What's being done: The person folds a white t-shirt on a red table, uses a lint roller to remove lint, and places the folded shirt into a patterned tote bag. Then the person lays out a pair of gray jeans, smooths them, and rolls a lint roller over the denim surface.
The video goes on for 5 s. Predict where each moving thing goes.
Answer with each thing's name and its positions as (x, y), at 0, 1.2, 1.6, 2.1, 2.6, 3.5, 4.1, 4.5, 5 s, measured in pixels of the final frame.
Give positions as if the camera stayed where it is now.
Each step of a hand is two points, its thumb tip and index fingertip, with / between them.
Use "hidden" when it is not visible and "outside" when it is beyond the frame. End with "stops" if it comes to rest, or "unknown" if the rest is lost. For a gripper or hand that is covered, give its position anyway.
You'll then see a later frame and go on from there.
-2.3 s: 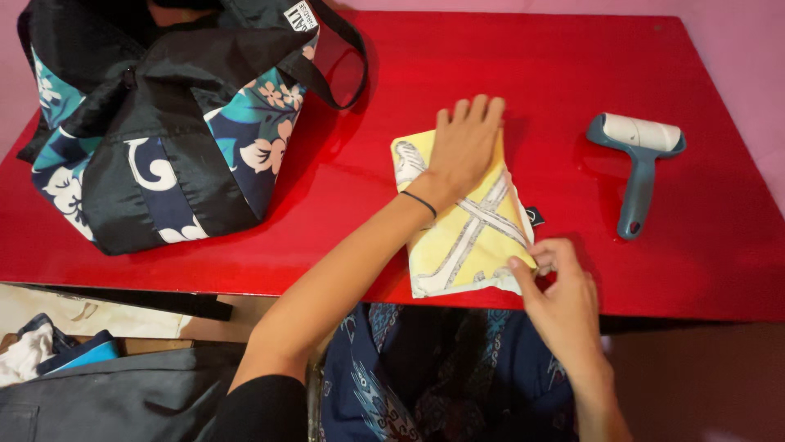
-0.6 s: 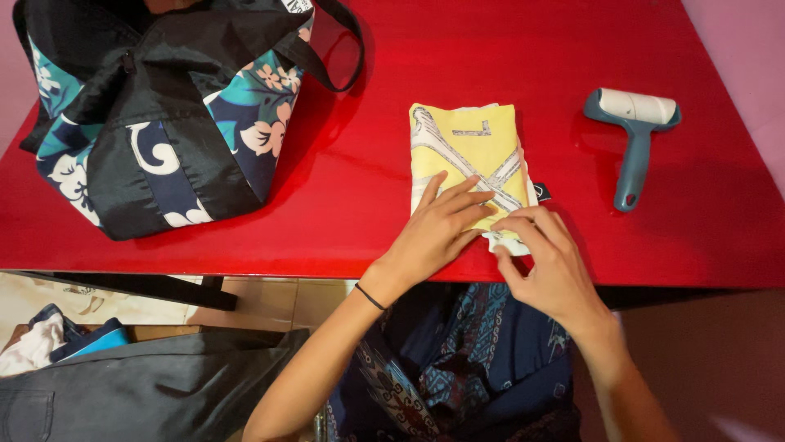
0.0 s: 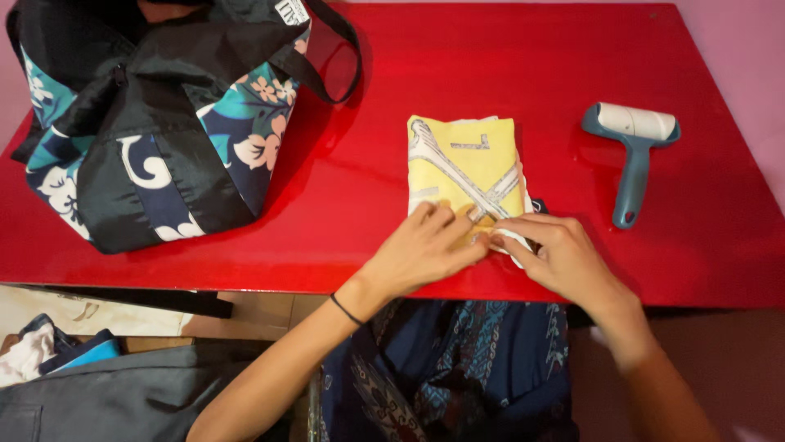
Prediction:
white t-shirt with yellow print: (467, 187) (467, 173) (469, 171) (465, 162) (468, 147) (460, 130) (457, 122) (465, 124) (464, 127)
left hand: (458, 250)/(475, 236) (450, 236)/(453, 225) (450, 211)/(439, 206) (435, 214)/(441, 194) (448, 182)/(448, 169) (465, 156)/(449, 119) (446, 98)/(438, 105) (455, 100)/(434, 103) (464, 160)/(451, 102)
right hand: (500, 239)/(496, 224) (487, 220)/(478, 207) (468, 238)/(465, 208) (474, 202)/(463, 189) (460, 193)/(469, 162) (451, 124)/(469, 146) (458, 93)/(467, 102) (455, 76)/(475, 107) (462, 86)/(467, 103)

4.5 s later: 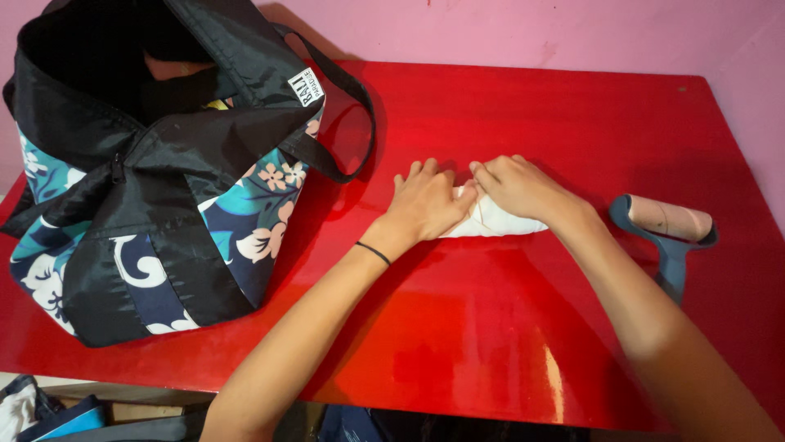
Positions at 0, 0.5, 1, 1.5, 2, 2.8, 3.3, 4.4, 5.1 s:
white t-shirt with yellow print: (483, 214) (483, 219) (487, 228) (473, 257) (362, 287) (163, 213) (99, 83) (155, 76) (150, 62)
black floral tote bag: (157, 184) (157, 184) (157, 184) (157, 184) (157, 184) (169, 188) (162, 175) (266, 173) (269, 172)
left hand: (474, 192)/(449, 186) (484, 263)/(469, 191) (476, 269)/(457, 214) (475, 289)/(462, 215) (354, 334)/(319, 255) (69, 280)/(24, 281) (46, 182)/(22, 168) (193, 149)/(169, 111) (202, 152)/(186, 119)
right hand: (475, 165)/(494, 194) (482, 174)/(485, 187) (492, 186)/(496, 203) (467, 236)/(478, 221) (348, 303)/(360, 274) (173, 254)/(161, 176) (126, 121)/(94, 63) (179, 95)/(135, 52) (176, 73)/(134, 35)

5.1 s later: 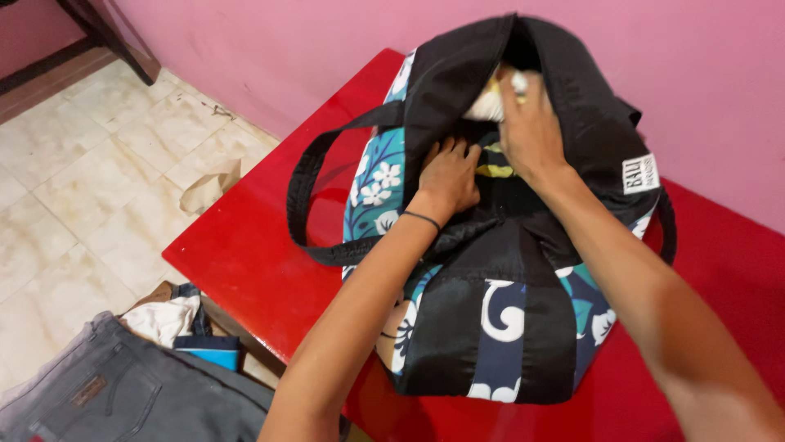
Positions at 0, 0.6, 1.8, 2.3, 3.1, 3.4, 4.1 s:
white t-shirt with yellow print: (497, 98) (513, 62) (507, 51) (498, 72) (509, 124) (498, 103) hidden
left hand: (472, 187)/(474, 150) (473, 188)/(475, 154) (477, 188)/(469, 140) (479, 185)/(468, 136) (479, 188)/(468, 145) (482, 166)/(465, 136) (474, 163)/(474, 125)
right hand: (510, 115)/(505, 73) (497, 105)/(514, 44) (496, 90)/(499, 30) (509, 94)/(499, 48) (477, 109)/(467, 80) (484, 108)/(487, 80) (480, 89)/(486, 66)

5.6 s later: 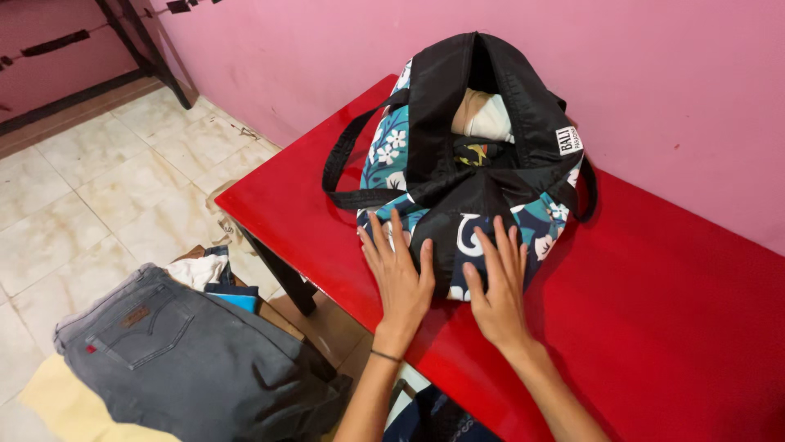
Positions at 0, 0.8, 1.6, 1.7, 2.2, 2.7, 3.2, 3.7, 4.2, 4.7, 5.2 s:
black floral tote bag: (476, 178) (449, 229) stops
gray jeans: (196, 362) (196, 362) (196, 362) (196, 362) (196, 362) (181, 330) (203, 301) (331, 356) (552, 423) outside (563, 401)
left hand: (428, 240)/(393, 208) (428, 302)/(389, 264) outside/(246, 405) outside/(213, 410) (142, 418)/(106, 426) (129, 399)/(89, 416) (184, 378)/(181, 352) (321, 430)/(319, 397) outside outside outside/(601, 403)
right hand: (467, 264)/(477, 228) (490, 323)/(497, 286) (373, 372)/(359, 341) (340, 377)/(327, 347) (220, 381)/(214, 359) (197, 398)/(199, 359) (258, 328)/(256, 331) (361, 363)/(345, 352) outside/(598, 428) outside outside/(635, 439)

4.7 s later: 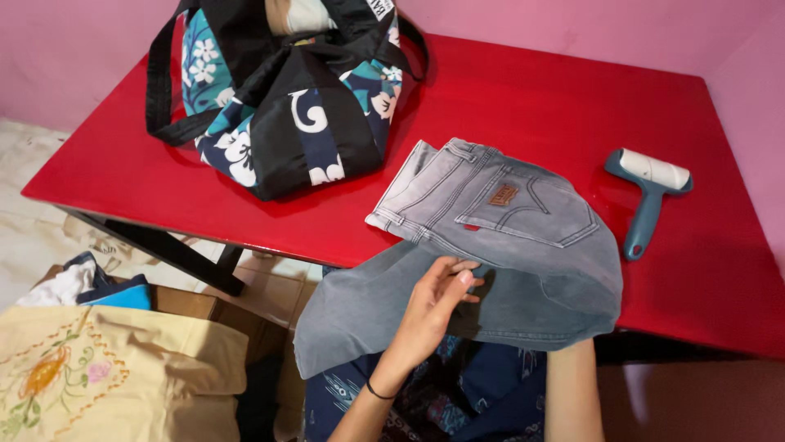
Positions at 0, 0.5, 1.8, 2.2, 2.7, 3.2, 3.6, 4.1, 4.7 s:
gray jeans: (503, 258) (467, 228) (489, 144) (522, 250) (508, 220) (475, 231) (499, 272) (495, 256) (479, 220)
left hand: (466, 275)/(474, 267) (469, 213)/(466, 189) (310, 159)/(312, 164) (395, 291)/(384, 231) (346, 230)/(342, 206) (293, 228)/(283, 209) (372, 337)/(366, 309) (349, 269)/(346, 248) (336, 225)/(304, 225)
right hand: (586, 229)/(561, 206) (532, 232)/(508, 208) (620, 206)/(646, 177) (655, 253)/(671, 229) (656, 234)/(660, 211) (599, 252)/(595, 234) (676, 271)/(669, 253) (675, 262)/(664, 247) (677, 229)/(666, 216)

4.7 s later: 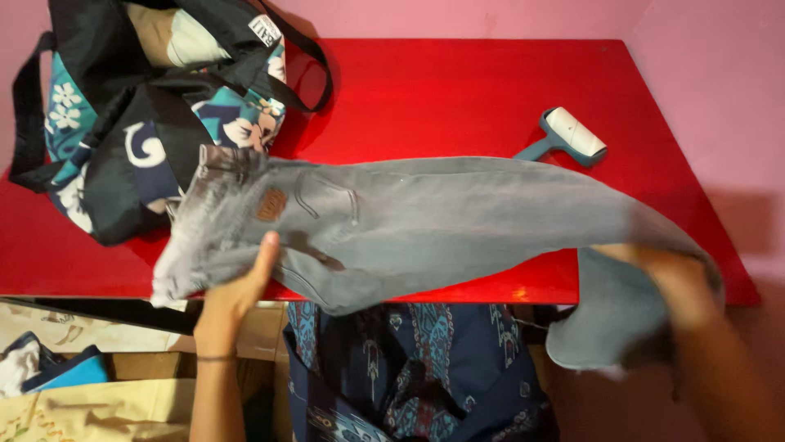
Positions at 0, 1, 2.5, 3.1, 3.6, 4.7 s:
gray jeans: (442, 221) (466, 232) (475, 240) (476, 241) (468, 252) (470, 243)
left hand: (273, 244)/(248, 249) (327, 226)/(293, 194) (320, 222)/(287, 191) (319, 217)/(303, 207) (334, 283)/(328, 284) (263, 212)/(228, 205)
right hand: (600, 204)/(591, 193) (627, 213)/(617, 210) (669, 239)/(656, 243) (495, 183)/(495, 152) (433, 195)/(414, 186) (590, 166)/(599, 133)

